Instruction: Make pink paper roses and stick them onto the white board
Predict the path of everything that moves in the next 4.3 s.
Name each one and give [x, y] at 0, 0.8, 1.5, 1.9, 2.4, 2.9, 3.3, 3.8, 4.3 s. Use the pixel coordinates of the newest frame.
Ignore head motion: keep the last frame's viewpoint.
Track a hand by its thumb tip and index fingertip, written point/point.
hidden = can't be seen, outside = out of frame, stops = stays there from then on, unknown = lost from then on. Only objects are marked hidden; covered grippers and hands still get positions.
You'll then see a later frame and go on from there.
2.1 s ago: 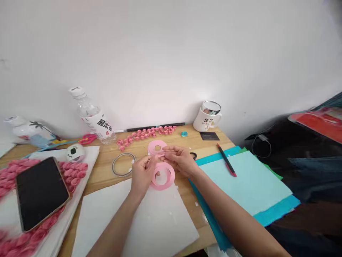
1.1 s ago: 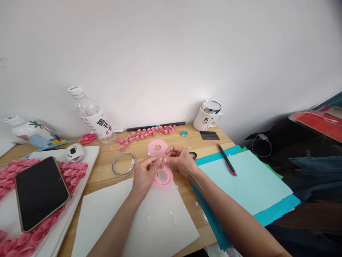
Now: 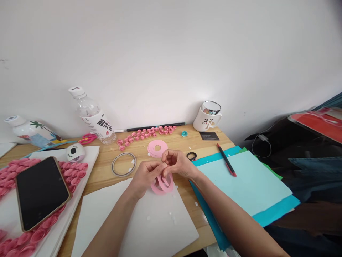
pink paper spiral strip: [162, 181] [162, 178] [162, 167] [162, 166] stops
left hand: [168, 165]/[165, 179] [163, 159]/[161, 169] [162, 158]/[165, 166] [163, 159]/[165, 161] [161, 158]/[163, 156] [158, 156]/[160, 155] [160, 157]/[161, 154] [158, 156]/[157, 155] [161, 158]/[161, 156]
right hand: [163, 177]/[165, 163] [163, 162]/[161, 160] [167, 153]/[165, 152] [167, 152]/[165, 148] [166, 154]/[168, 152] [167, 152]/[164, 148] [167, 154]/[168, 153] [168, 151]/[166, 148] [169, 151]/[170, 150]

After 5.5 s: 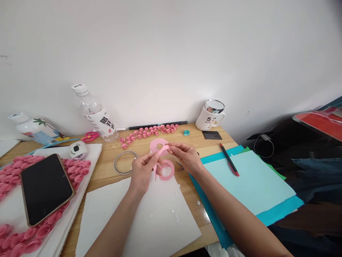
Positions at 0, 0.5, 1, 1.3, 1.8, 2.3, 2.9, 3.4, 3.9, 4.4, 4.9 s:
pink paper spiral strip: [164, 161] [163, 163] [162, 159] [162, 158] [161, 160] [164, 160] [164, 160] [162, 157] stops
left hand: [160, 154]/[163, 154] [160, 155]/[163, 160] [156, 152]/[159, 157] [158, 152]/[160, 160] [159, 154]/[159, 163] [161, 154]/[162, 163] stops

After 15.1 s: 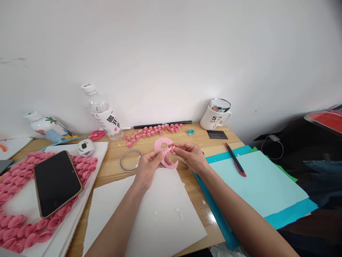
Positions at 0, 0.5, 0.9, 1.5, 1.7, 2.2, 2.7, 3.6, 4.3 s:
pink paper spiral strip: [168, 156] [170, 159] [170, 156] [170, 158] [169, 156] [170, 159] [169, 157] [172, 164] [169, 156]
left hand: [167, 152]/[170, 159] [170, 155]/[173, 156] [170, 155]/[173, 154] [172, 156]/[173, 157] [170, 155]/[172, 154] [173, 157]/[174, 156] [171, 155]/[172, 154] [174, 160]/[173, 163] [168, 154]/[166, 154]
right hand: [175, 149]/[173, 146] [173, 153]/[174, 151] [175, 148]/[172, 148] [173, 153]/[175, 151] [174, 150]/[171, 147] [173, 155]/[174, 152] [172, 154]/[171, 150] [170, 168]/[173, 160] [172, 153]/[172, 150]

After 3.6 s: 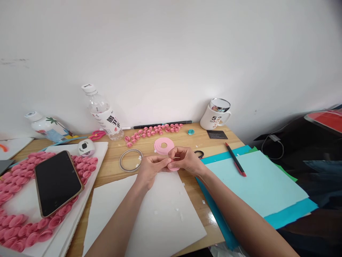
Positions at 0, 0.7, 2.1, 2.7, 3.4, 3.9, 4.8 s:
pink paper spiral strip: [172, 163] [168, 156] [168, 154] [167, 156] [165, 153] stops
left hand: [173, 160]/[173, 163] [167, 154]/[165, 154] [167, 153]/[166, 156] [167, 153]/[166, 156] [165, 152]/[163, 150] stops
right hand: [170, 168]/[173, 160] [172, 153]/[172, 150] [169, 157]/[167, 152] [167, 159]/[169, 156] [166, 157]/[165, 159] [168, 155]/[166, 153] [170, 153]/[169, 152]

